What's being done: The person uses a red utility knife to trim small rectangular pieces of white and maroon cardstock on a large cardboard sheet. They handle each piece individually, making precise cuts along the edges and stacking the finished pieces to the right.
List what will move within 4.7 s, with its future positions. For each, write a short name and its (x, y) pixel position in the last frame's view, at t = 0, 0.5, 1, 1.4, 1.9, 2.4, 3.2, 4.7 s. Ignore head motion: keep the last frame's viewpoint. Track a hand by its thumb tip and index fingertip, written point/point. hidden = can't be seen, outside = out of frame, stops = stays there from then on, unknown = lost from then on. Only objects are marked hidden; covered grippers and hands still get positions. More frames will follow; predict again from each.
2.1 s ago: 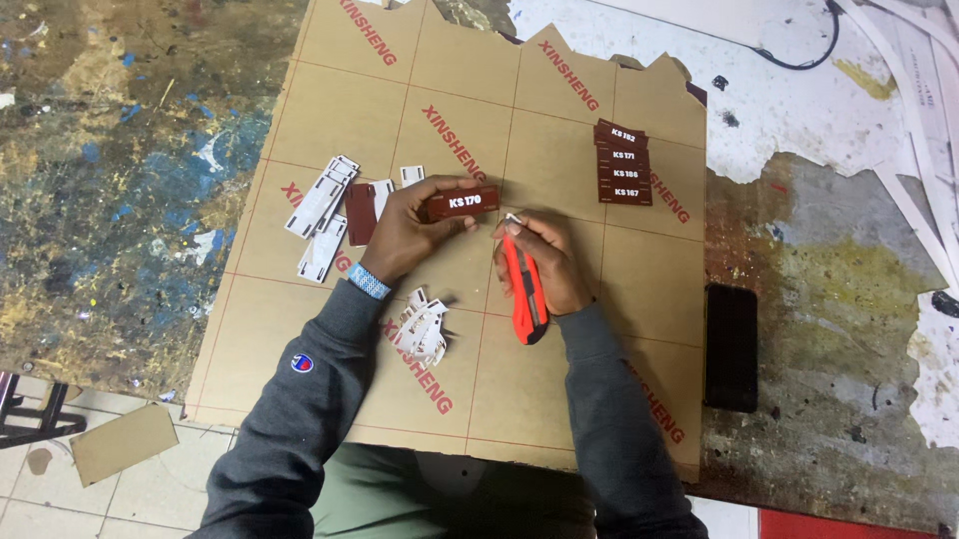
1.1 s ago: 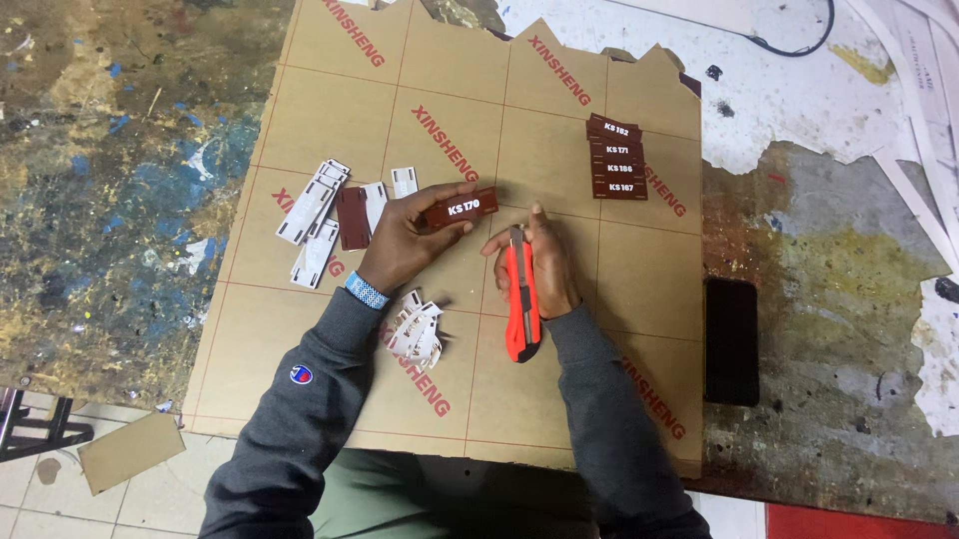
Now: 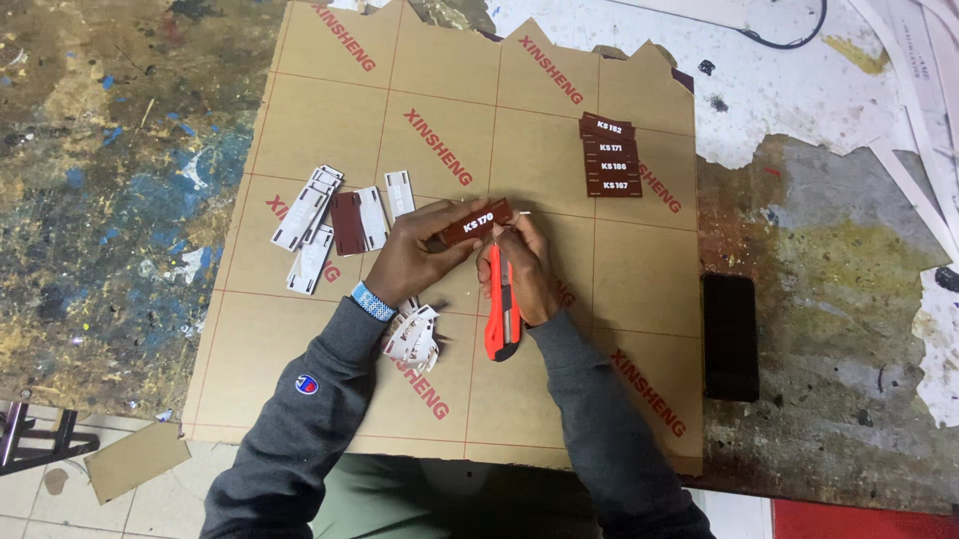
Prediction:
maroon KS 170 tag: (477, 223) (478, 228) (477, 228) (478, 228) (477, 227) (475, 228) (476, 230) (450, 220)
red utility knife: (501, 299) (502, 301) (503, 301) (503, 301) (505, 302) (505, 301) (505, 302) (523, 298)
left hand: (484, 242)/(490, 198) (484, 247)/(490, 204) (483, 246)/(490, 205) (481, 244)/(490, 203) (485, 246)/(490, 204) (484, 248)/(487, 206) (480, 248)/(489, 206) (462, 238)/(461, 198)

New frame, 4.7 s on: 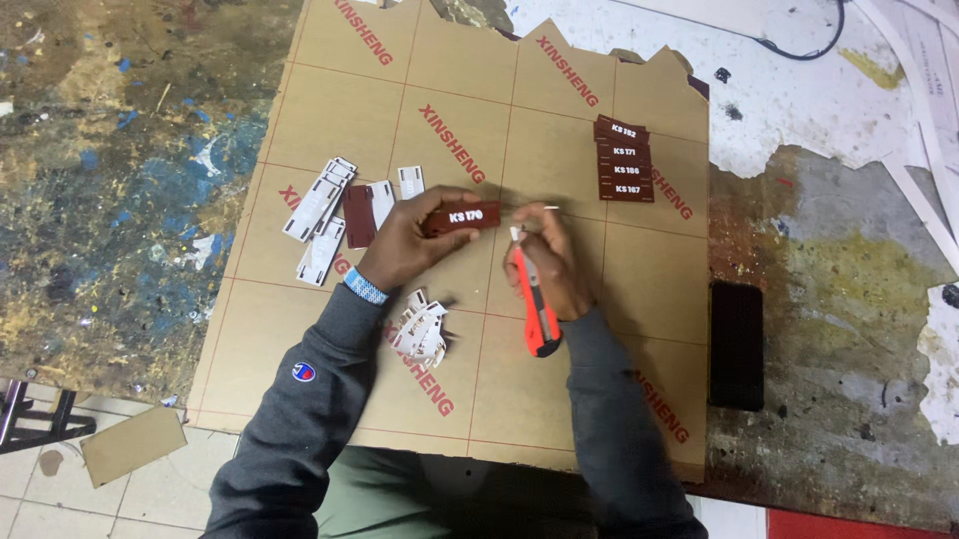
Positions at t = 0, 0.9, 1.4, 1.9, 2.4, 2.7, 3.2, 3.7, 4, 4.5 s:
maroon KS 170 tag: (465, 217) (469, 235) (477, 248) (477, 239) stops
left hand: (476, 235)/(476, 195) (480, 253)/(486, 222) (477, 270)/(486, 236) (478, 259)/(498, 228) (475, 262)/(492, 230) (476, 262)/(493, 229) (474, 262)/(491, 230) (476, 261)/(492, 233) stops
right hand: (520, 236)/(509, 219) (517, 242)/(506, 225) (500, 260)/(493, 259) (495, 252)/(488, 265) (493, 251)/(488, 270) (491, 250)/(488, 271) (493, 253)/(486, 266) (494, 252)/(486, 267) (496, 251)/(487, 264) (493, 250)/(488, 273)

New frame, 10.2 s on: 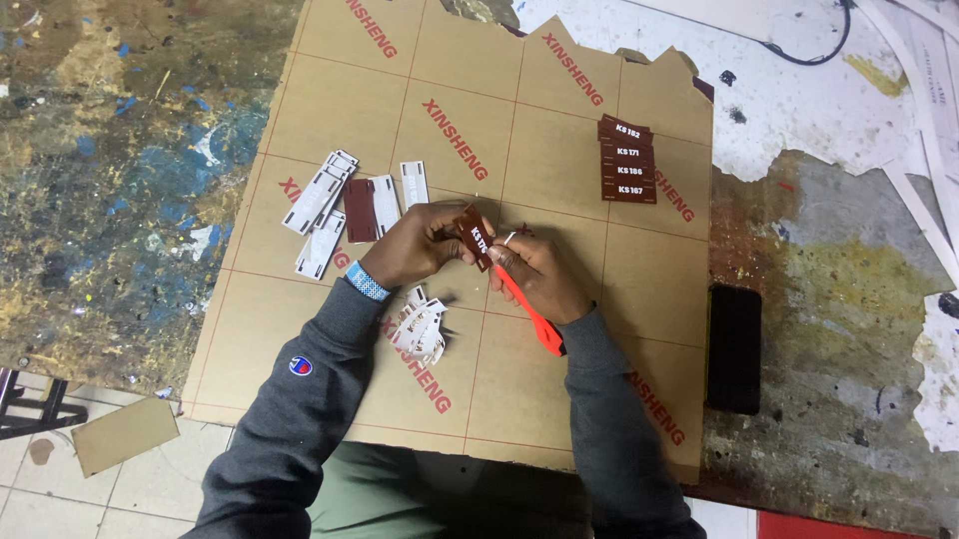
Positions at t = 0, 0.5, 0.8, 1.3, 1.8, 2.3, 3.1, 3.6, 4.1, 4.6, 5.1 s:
maroon KS 170 tag: (477, 238) (476, 237) (467, 230) (456, 207) (465, 215) (469, 224) (487, 238) (488, 240) (489, 241) (476, 222) (494, 206)
red utility knife: (529, 307) (527, 306) (538, 305) (521, 327) (509, 319) stops
left hand: (482, 260)/(487, 247) (484, 261)/(484, 252) (470, 249)/(484, 224) (462, 224)/(469, 189) (471, 235)/(477, 199) (476, 246)/(486, 209) (491, 265)/(505, 228) (489, 264)/(501, 228) (489, 267)/(501, 232) (485, 245)/(493, 209) (444, 186)/(471, 184)
right hand: (493, 248)/(487, 266) (492, 252)/(481, 257) (506, 244)/(495, 253) (465, 283)/(459, 282) (535, 229)/(516, 270) (503, 222)/(497, 228) (482, 241)/(500, 237) (484, 234)/(498, 234) (485, 234)/(489, 236) (501, 233)/(491, 210) (509, 229)/(517, 195)

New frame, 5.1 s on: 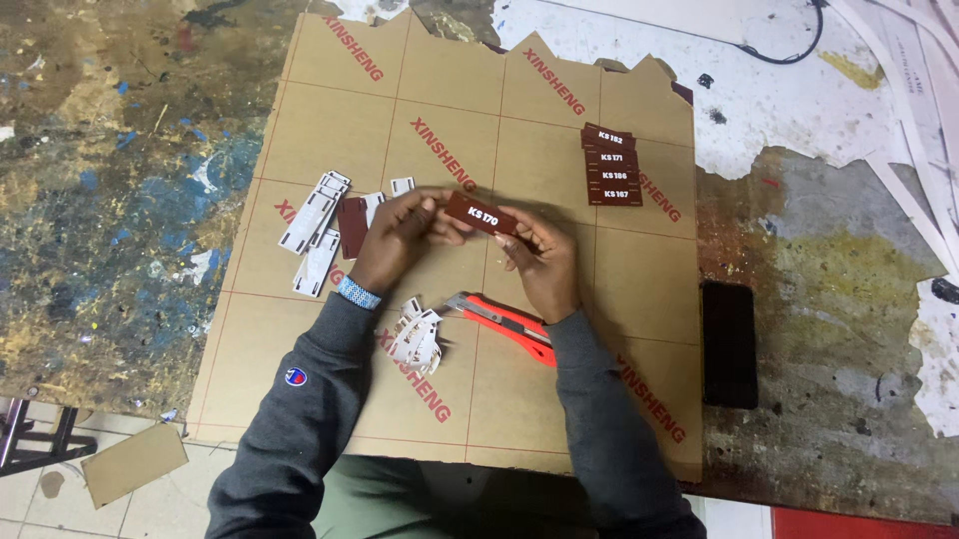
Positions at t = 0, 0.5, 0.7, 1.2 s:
left hand: (433, 199)/(459, 195) (449, 210)/(458, 205) (439, 203)/(455, 202) (445, 209)/(458, 207)

